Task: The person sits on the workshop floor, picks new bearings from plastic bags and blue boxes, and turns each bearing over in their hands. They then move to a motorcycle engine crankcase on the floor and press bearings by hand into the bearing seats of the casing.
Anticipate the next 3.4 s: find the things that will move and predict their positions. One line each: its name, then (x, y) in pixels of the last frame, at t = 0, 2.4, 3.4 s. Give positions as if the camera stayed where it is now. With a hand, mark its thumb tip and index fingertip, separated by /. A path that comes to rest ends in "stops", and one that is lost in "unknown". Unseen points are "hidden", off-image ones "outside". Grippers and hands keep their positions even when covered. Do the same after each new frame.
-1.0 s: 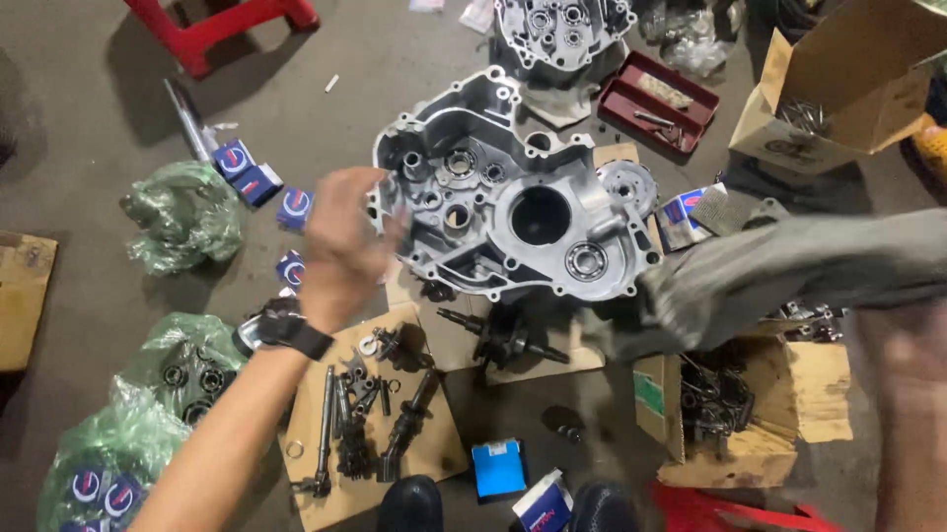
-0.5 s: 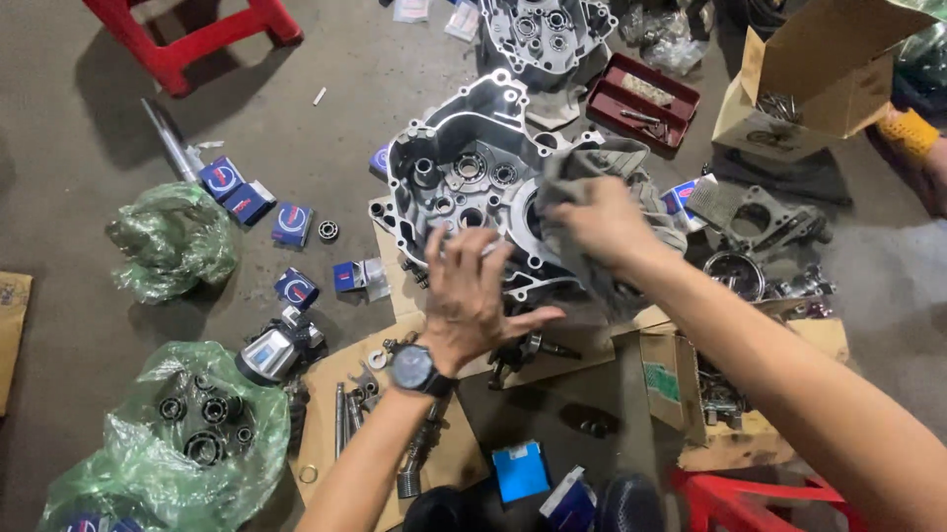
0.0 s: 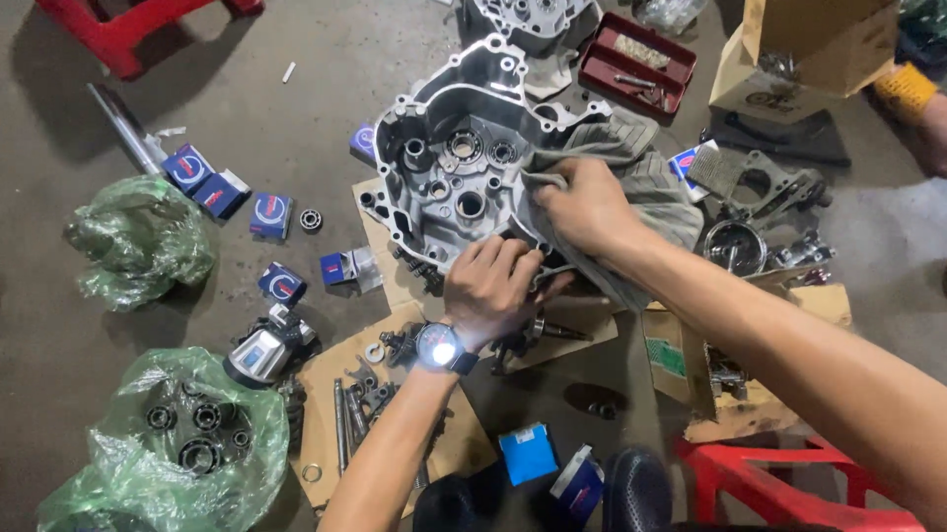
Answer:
grey cloth rag: (624, 199) (784, 257) (636, 201)
silver engine crankcase half: (491, 180) (534, 190) (497, 195)
left hand: (565, 274)/(535, 255) (602, 309)/(581, 285) (554, 302)/(530, 265)
right hand: (541, 197)/(546, 187) (698, 168)/(711, 140) (579, 177)/(593, 169)

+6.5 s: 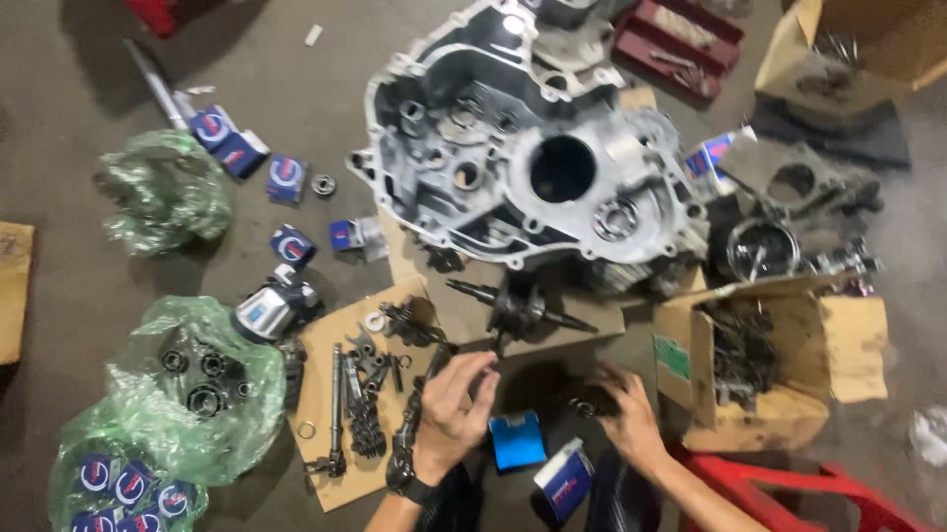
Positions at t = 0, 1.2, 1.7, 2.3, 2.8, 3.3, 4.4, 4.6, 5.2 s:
brown oil squeeze bottle: (589, 402) (533, 95) (598, 134) (594, 132) (606, 125) (612, 123) (649, 145) (652, 150) (618, 182)
left hand: (492, 376)/(487, 356) (401, 405)/(403, 384) (428, 393)/(434, 374) stops
right hand: (599, 417)/(596, 380) (570, 132)/(547, 78) (630, 153)/(615, 115) (641, 141)/(607, 112) (647, 138)/(619, 104) (643, 133)/(626, 99) (696, 151)/(673, 120) (700, 157)/(678, 127) (657, 202)/(625, 161)

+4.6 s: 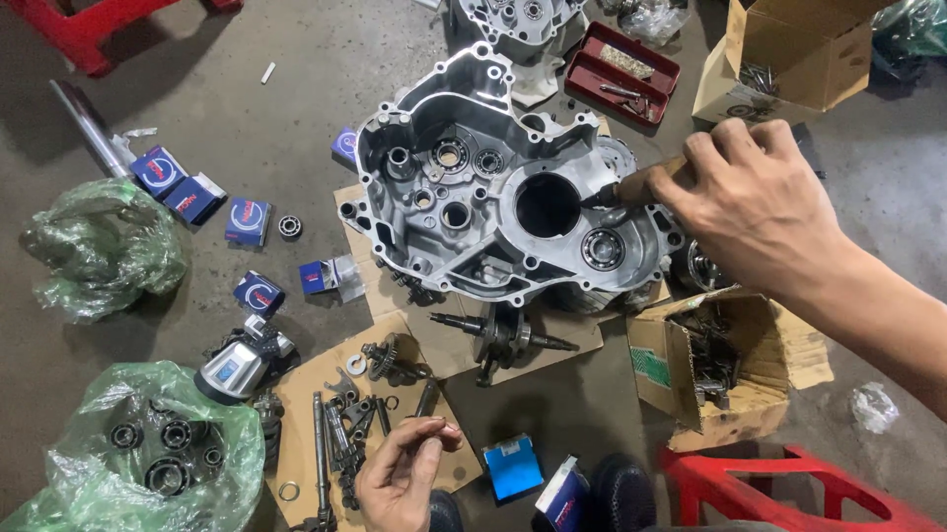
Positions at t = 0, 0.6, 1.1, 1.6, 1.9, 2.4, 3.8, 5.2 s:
brown oil squeeze bottle: (647, 185) (620, 216) (582, 183) (587, 195) (602, 208) (637, 210) (627, 162) (199, 202)
left hand: (433, 441)/(438, 423) (434, 442)/(438, 421) (432, 437)/(436, 419) (433, 437)/(437, 419) (433, 437)/(438, 420) (434, 438)/(438, 419) (438, 438)/(443, 419) (269, 215)/(233, 194)
right hand: (689, 189)/(666, 162) (656, 233)/(624, 196) (615, 188)/(589, 160) (624, 203)/(591, 172) (635, 217)/(601, 188) (670, 225)/(642, 188) (661, 163)/(644, 138) (344, 188)/(319, 89)

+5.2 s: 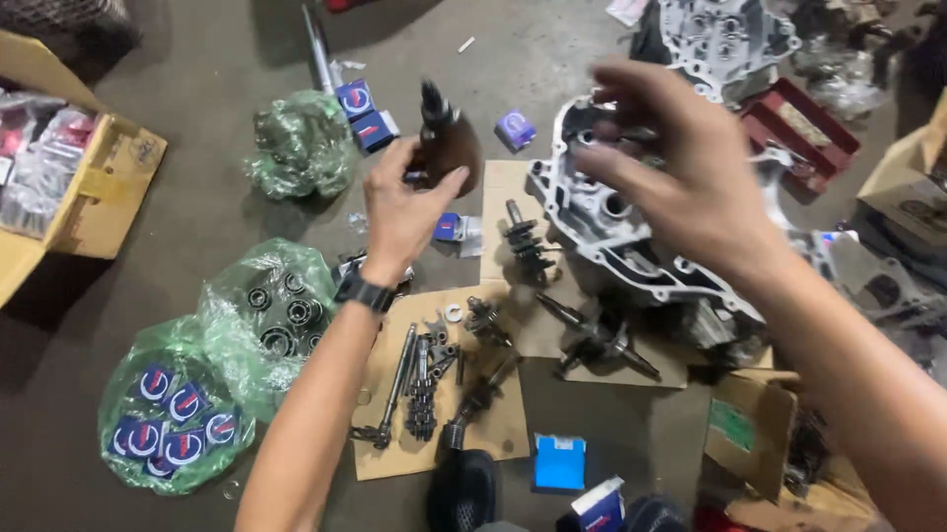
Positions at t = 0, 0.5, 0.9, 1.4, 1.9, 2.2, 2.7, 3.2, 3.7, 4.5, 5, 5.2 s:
brown oil squeeze bottle: (447, 145) (466, 138) (472, 139) (488, 145) (483, 137) stops
silver engine crankcase half: (666, 222) (666, 222) (666, 222) (666, 222) (666, 222) (666, 222) (666, 222) (671, 244) (718, 231) (721, 227) (722, 231) (721, 223)
left hand: (468, 174)/(446, 147) (478, 156)/(462, 144) (478, 162)/(457, 140) (478, 166)/(459, 151) (475, 172)/(435, 134) (432, 220)/(386, 183) (481, 268)/(462, 269) (518, 201)/(539, 191) (540, 146)/(557, 146) (569, 99)/(595, 123) (586, 107)/(602, 124) (575, 107)/(593, 128)

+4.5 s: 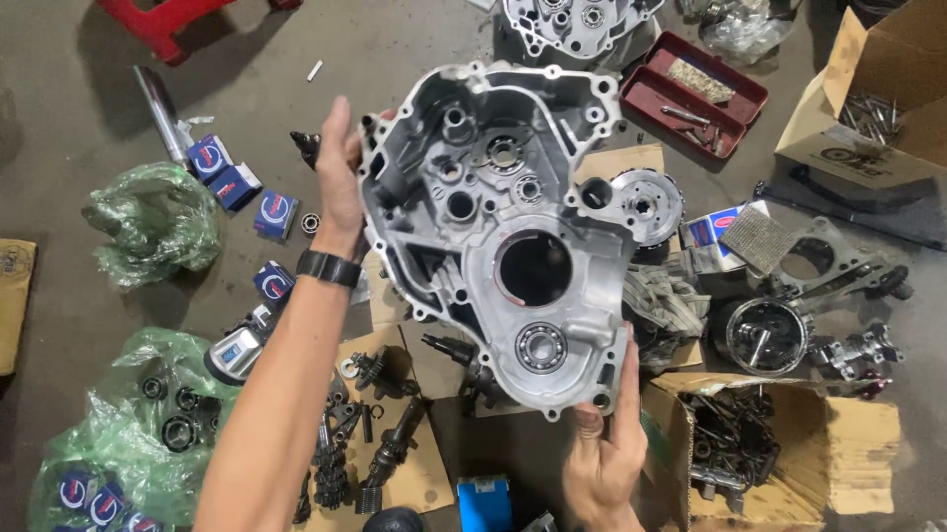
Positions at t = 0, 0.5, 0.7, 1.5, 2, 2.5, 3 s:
left hand: (333, 105)/(402, 118) (354, 110)/(397, 121) (351, 110)/(397, 126) unknown

